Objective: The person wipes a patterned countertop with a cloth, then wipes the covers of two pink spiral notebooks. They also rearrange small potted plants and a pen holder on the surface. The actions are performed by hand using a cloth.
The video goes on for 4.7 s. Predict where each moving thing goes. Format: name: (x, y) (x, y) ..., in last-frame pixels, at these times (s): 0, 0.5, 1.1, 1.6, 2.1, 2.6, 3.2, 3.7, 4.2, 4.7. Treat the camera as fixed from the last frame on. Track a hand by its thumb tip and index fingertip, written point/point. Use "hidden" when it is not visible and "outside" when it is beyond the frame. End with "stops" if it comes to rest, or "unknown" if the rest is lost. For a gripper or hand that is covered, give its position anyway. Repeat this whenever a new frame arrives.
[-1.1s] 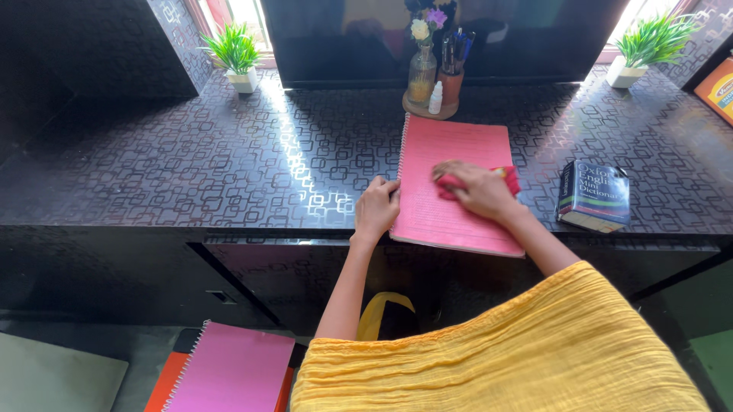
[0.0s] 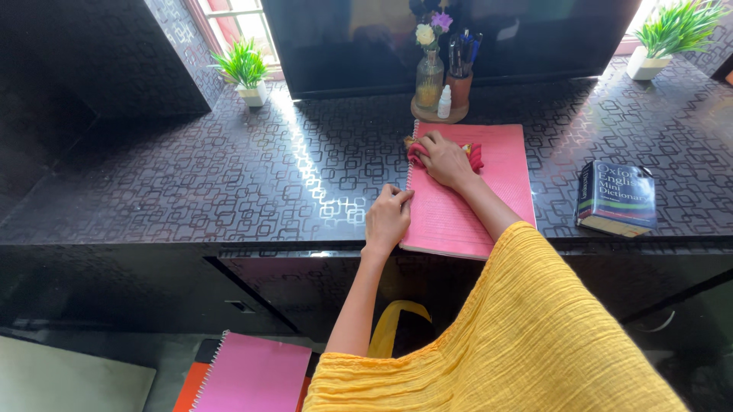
coral pink spiral notebook: (470, 189) (470, 189) (470, 189) (470, 189) (464, 198) (441, 203) (347, 208) (318, 199) (322, 224) (322, 224)
magenta spiral notebook: (254, 380) (254, 380) (254, 380) (254, 380) (254, 380) (254, 380) (254, 380) (254, 380) (254, 380) outside
red and yellow cloth: (444, 154) (503, 145) (523, 173) (522, 228) (554, 191) (554, 202) stops
left hand: (409, 201)/(413, 194) (406, 200)/(411, 194) (403, 199)/(406, 191) (403, 199)/(404, 190) (421, 218)/(392, 205) (381, 204)/(375, 201) (287, 218)/(282, 209) (249, 276)/(242, 264) outside outside
right hand: (417, 155)/(420, 143) (472, 138)/(474, 133) (499, 166)/(505, 150) (498, 230)/(492, 212) (539, 180)/(551, 161) (503, 191)/(513, 171) (385, 277)/(379, 241) (356, 261)/(353, 235) (320, 376)/(312, 367) (310, 373)/(314, 359)

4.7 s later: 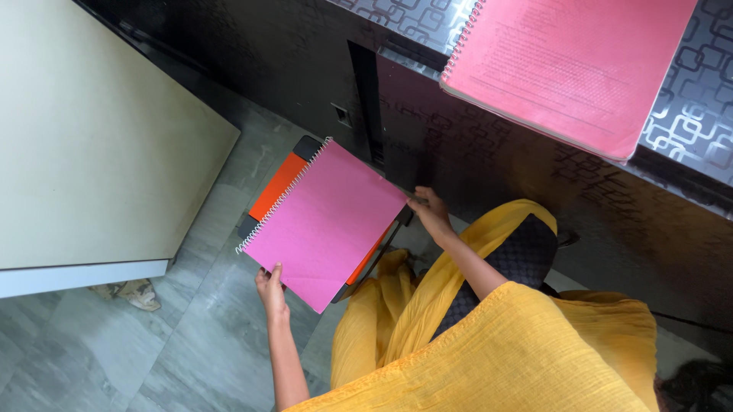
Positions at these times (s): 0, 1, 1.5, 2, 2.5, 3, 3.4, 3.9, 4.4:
magenta spiral notebook: (326, 224) (355, 237) (396, 263) outside outside outside outside outside outside
left hand: (277, 260)/(269, 257) (293, 263)/(292, 254) (297, 271)/(295, 257) (303, 262)/(297, 241) (402, 214)/(401, 194) (585, 224)/(587, 204) (609, 202)/(605, 180) (588, 195)/(602, 189) (675, 195)/(690, 216)
right hand: (409, 200)/(414, 188) (412, 197)/(405, 197) (420, 207)/(408, 195) (480, 225)/(453, 224) (701, 199)/(665, 188) outside outside outside outside

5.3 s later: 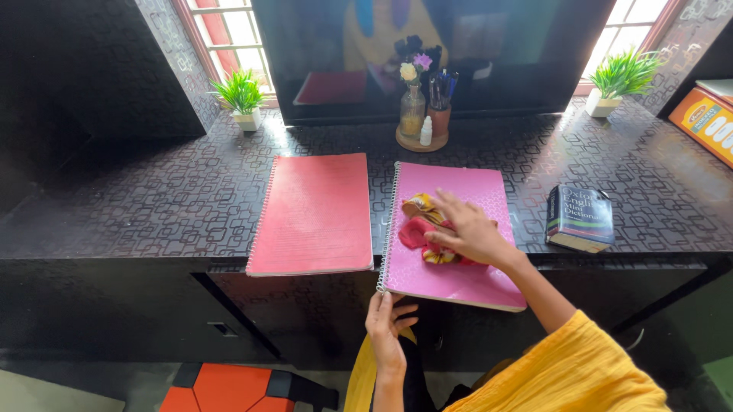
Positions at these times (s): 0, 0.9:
red and yellow cloth: (435, 231) (406, 232)
left hand: (385, 293)/(394, 283) (386, 291)/(380, 276)
right hand: (431, 235)/(431, 202) (404, 242)/(388, 227)

